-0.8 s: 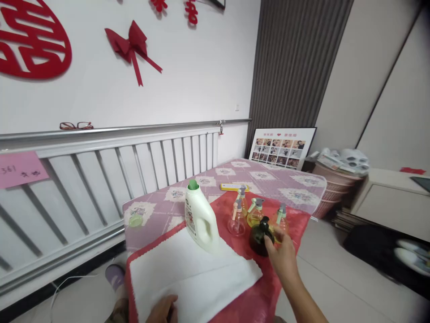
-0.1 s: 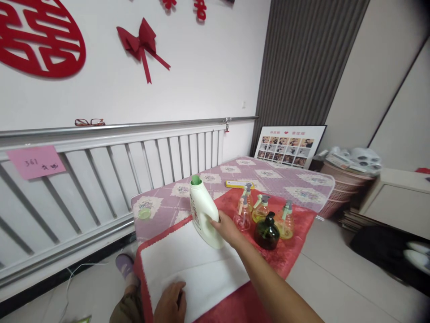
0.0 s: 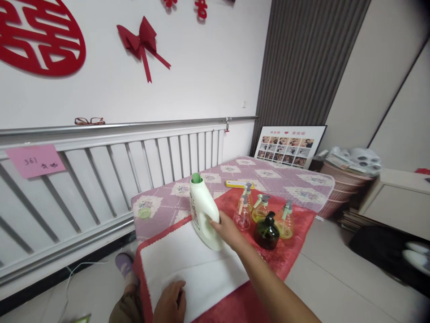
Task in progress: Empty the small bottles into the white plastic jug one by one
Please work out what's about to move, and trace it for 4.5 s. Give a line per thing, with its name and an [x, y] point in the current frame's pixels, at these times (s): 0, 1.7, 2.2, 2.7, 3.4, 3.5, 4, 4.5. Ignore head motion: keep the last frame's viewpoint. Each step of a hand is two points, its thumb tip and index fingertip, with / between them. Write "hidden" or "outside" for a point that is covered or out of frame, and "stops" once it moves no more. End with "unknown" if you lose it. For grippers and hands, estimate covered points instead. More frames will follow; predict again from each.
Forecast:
white plastic jug: [205, 214] [210, 235] stops
dark green bottle: [267, 234] [266, 234] [263, 268] [192, 301] [189, 314] [184, 319] hidden hidden
black pump head with tube: [271, 217] [272, 219] [278, 231] [196, 272] [195, 281] [193, 280] [211, 254] [279, 230]
right hand: [211, 220]/[210, 216] [266, 223]/[270, 225] [264, 242]/[263, 240] [192, 292]/[190, 274] [189, 290]/[197, 259] [194, 289]/[196, 266] [213, 263]/[213, 253] [277, 232]/[281, 236]

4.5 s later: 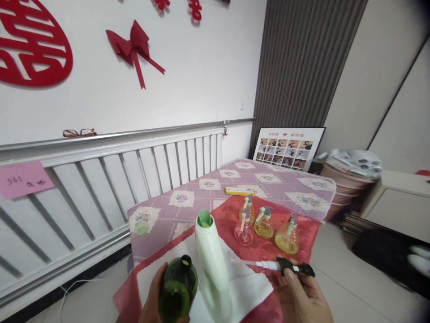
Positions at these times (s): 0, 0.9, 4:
dark green bottle: hidden [182, 219] [185, 210]
right hand: [285, 265]/[289, 267] [276, 271]/[280, 265] unknown

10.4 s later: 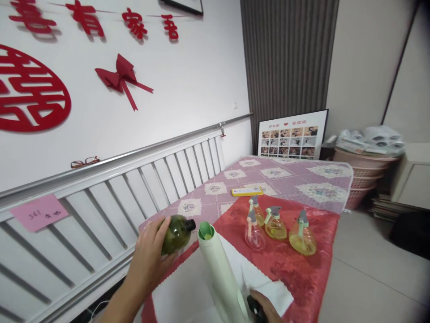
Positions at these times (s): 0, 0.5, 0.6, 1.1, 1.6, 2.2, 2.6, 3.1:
dark green bottle: [176, 234] [197, 322] outside outside outside outside outside outside
black pump head with tube: hidden [305, 274] [305, 273] [221, 280] [190, 302] [189, 302] stops
left hand: [171, 247]/[171, 219] outside/[183, 297] outside/[182, 301] outside/[174, 311] outside/[180, 311] outside/[183, 312] outside/[179, 316] outside/[177, 319]

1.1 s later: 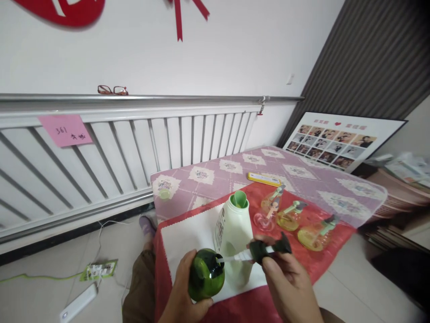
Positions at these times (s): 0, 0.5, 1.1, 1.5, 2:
dark green bottle: [206, 275] [208, 277] [207, 280] [207, 284] [204, 278]
black pump head with tube: [262, 250] [221, 255] [219, 254] stops
left hand: [202, 300]/[192, 253] [208, 308]/[197, 254] [215, 317]/[200, 256] [210, 319]/[197, 257] [206, 311]/[192, 258]
right hand: [262, 256]/[257, 246] [216, 266]/[214, 255] [212, 264]/[206, 250] [214, 266]/[206, 252] [208, 270]/[206, 246]

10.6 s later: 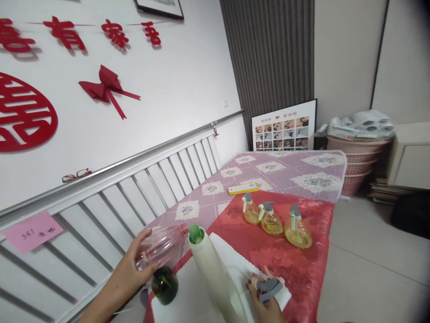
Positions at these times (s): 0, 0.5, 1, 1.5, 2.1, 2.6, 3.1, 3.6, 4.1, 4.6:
clear pink bottle: [162, 248] [163, 245] [163, 243] [164, 240] stops
left hand: [155, 258]/[150, 231] [154, 256]/[152, 227] [154, 255]/[152, 225] [152, 253]/[154, 222] [153, 250]/[156, 220] stops

